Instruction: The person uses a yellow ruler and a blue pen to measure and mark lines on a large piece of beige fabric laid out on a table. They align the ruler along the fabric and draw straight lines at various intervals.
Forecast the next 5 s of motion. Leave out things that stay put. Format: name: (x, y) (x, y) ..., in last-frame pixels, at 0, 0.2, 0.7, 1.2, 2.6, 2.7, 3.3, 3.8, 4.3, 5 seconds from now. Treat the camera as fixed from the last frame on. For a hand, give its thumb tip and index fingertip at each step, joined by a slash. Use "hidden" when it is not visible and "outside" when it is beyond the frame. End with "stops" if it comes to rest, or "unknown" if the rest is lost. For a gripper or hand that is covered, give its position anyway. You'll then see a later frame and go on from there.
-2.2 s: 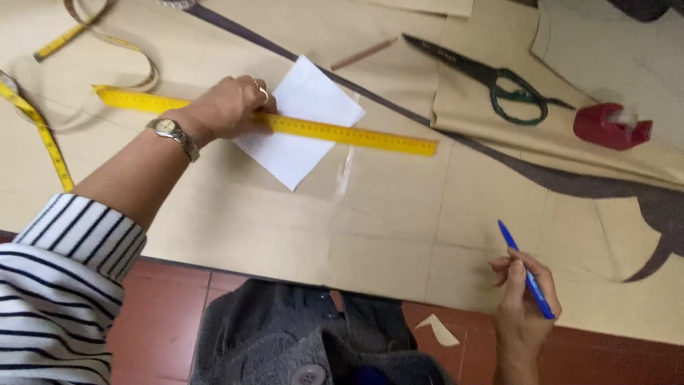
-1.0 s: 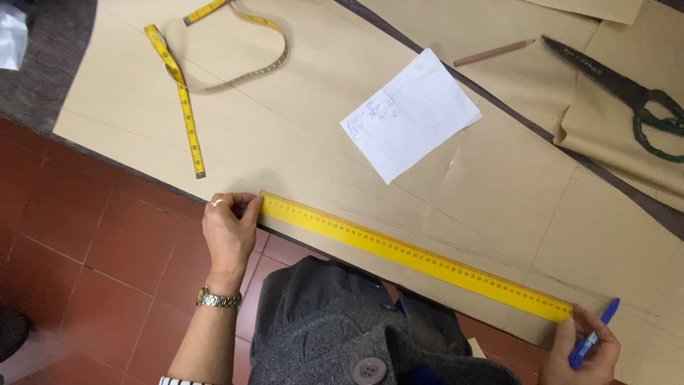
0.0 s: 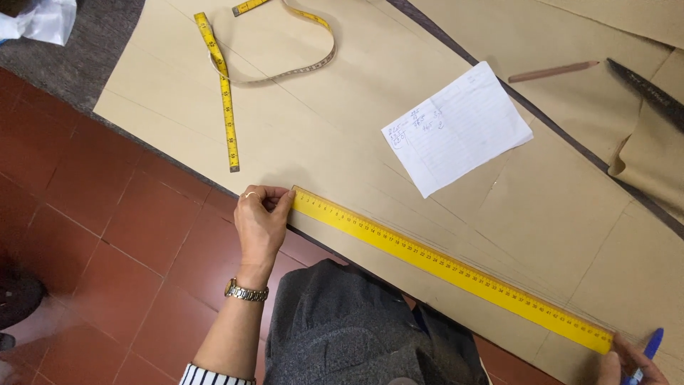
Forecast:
yellow ruler: (444, 266) (443, 266) (445, 268) (443, 265) (440, 260) (440, 261) (434, 258) stops
blue pen: (645, 358) (643, 361) (644, 375) (652, 377) (658, 376) (659, 377) (661, 378) (661, 377) (658, 376) outside
left hand: (293, 192)/(288, 196) (292, 192)/(288, 196) (292, 194)/(287, 198) (312, 209)/(294, 189) stops
right hand: (606, 350)/(614, 338) (606, 352)/(623, 347) (620, 360)/(637, 356) (624, 364)/(639, 358) (629, 365)/(640, 359) (630, 364)/(641, 359) (630, 364)/(641, 358) (631, 365)/(641, 357) (628, 363)/(640, 357) (658, 377)/(651, 367)

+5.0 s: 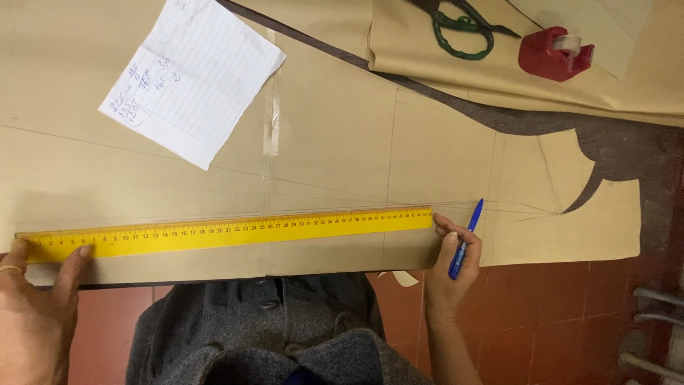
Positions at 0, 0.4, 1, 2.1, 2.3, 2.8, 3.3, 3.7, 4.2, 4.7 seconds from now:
yellow ruler: (246, 231) (247, 231) (247, 232) (263, 231) (263, 231) (257, 232) (248, 232) (256, 231) (255, 231) (247, 230)
left hand: (87, 247)/(23, 242) (84, 246)/(27, 239) (89, 247)/(27, 240) (91, 249)/(23, 241) (92, 248)/(23, 241) (94, 250)/(29, 244) (93, 249)/(31, 242) (92, 248)/(30, 242) (92, 249)/(28, 240) (49, 243)/(19, 240)

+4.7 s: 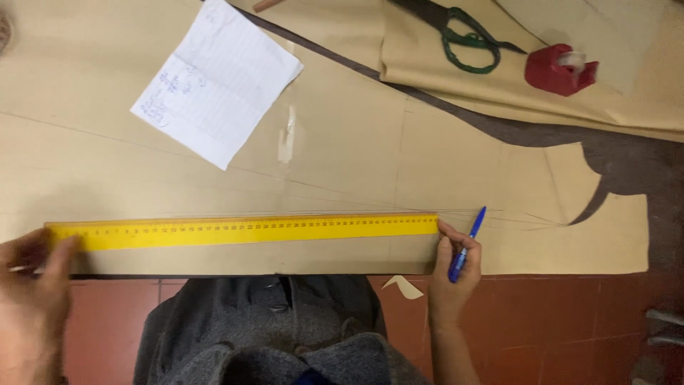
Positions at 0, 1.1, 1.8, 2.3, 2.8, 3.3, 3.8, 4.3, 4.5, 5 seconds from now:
yellow ruler: (259, 230) (353, 226) (352, 227) (348, 226) (346, 225) (348, 224) (351, 227) stops
blue pen: (468, 244) (536, 242) (532, 242) (534, 241) (534, 240) (534, 240) (530, 241) (530, 243) (529, 241) (522, 245)
left hand: (73, 236)/(45, 232) (169, 229)/(160, 228) (168, 230)/(163, 228) (161, 228)/(156, 227) (159, 228)/(157, 229) (159, 229)/(154, 227) (168, 229)/(163, 229) stops
right hand: (447, 240)/(447, 236) (505, 229)/(516, 227) (500, 229)/(512, 227) (502, 228)/(514, 225) (502, 228)/(514, 226) (501, 228)/(513, 227) (497, 229)/(509, 228) stops

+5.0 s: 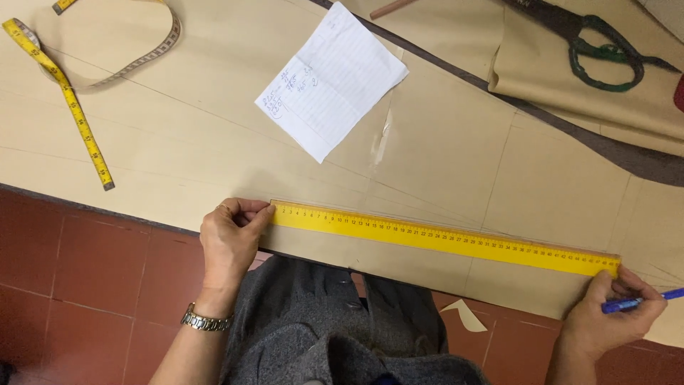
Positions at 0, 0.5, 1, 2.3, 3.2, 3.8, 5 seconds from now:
blue pen: (645, 301) (657, 299) (657, 299) (657, 299) (667, 298) (670, 298) (658, 299)
left hand: (269, 208)/(265, 209) (270, 208)/(266, 210) (272, 209)/(267, 210) (270, 208)/(266, 210) (322, 245)/(308, 216) (331, 248)/(325, 219) (307, 228)/(322, 218)

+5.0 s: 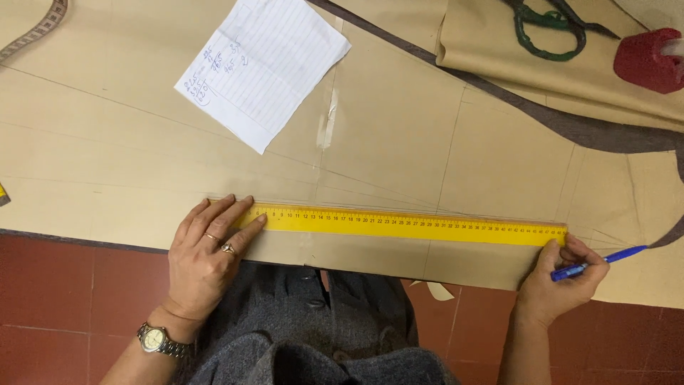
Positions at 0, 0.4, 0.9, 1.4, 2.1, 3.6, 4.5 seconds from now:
yellow ruler: (387, 224) (387, 224) (386, 225) (386, 225) (371, 226) (383, 222) (388, 220)
blue pen: (598, 262) (597, 261) (596, 262) (596, 262) (563, 232) (287, 192) (460, 207)
left hand: (249, 226)/(265, 215) (249, 227)/(263, 216) (246, 226)/(262, 215) (244, 226)/(263, 214) (307, 277)/(287, 219) (335, 291)/(289, 218) (334, 294)/(342, 218)
right hand: (557, 243)/(574, 247) (556, 243)/(571, 247) (556, 245)/(571, 247) (555, 244)/(570, 248) (548, 225)/(561, 204) (263, 199)/(260, 196) (428, 210)/(425, 208)

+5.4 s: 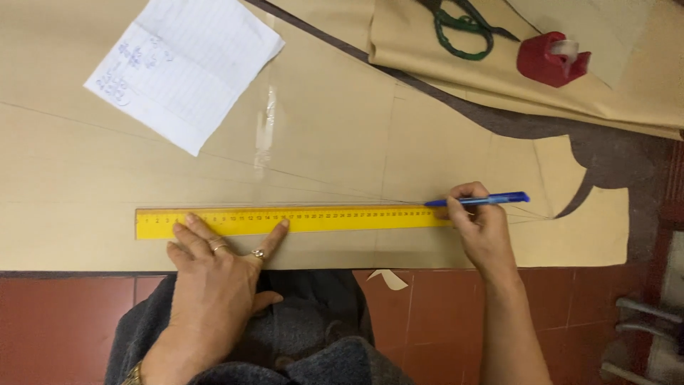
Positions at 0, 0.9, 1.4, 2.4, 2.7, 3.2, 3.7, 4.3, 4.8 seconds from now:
yellow ruler: (316, 219) (329, 218) (329, 218) (329, 219) (333, 217) (340, 217) (341, 219) (252, 228) (228, 229)
blue pen: (478, 200) (535, 196) (542, 199) (522, 197) (436, 192) (250, 190) (171, 196) (439, 257) (415, 246)
left hand: (282, 301)/(287, 220) (276, 297)/(282, 221) (277, 297)/(282, 220) (279, 299)/(285, 219) (283, 299)/(286, 218) (287, 294)/(270, 231) (282, 294)/(243, 238) (82, 264)/(28, 222) (8, 256)/outside
right hand: (450, 200)/(448, 202) (510, 194)/(507, 198) (518, 194)/(514, 198) (495, 193)/(493, 200) (405, 195)/(405, 201) (221, 203)/(223, 202) (140, 207)/(131, 206) (426, 245)/(437, 225) (398, 242)/(408, 223)

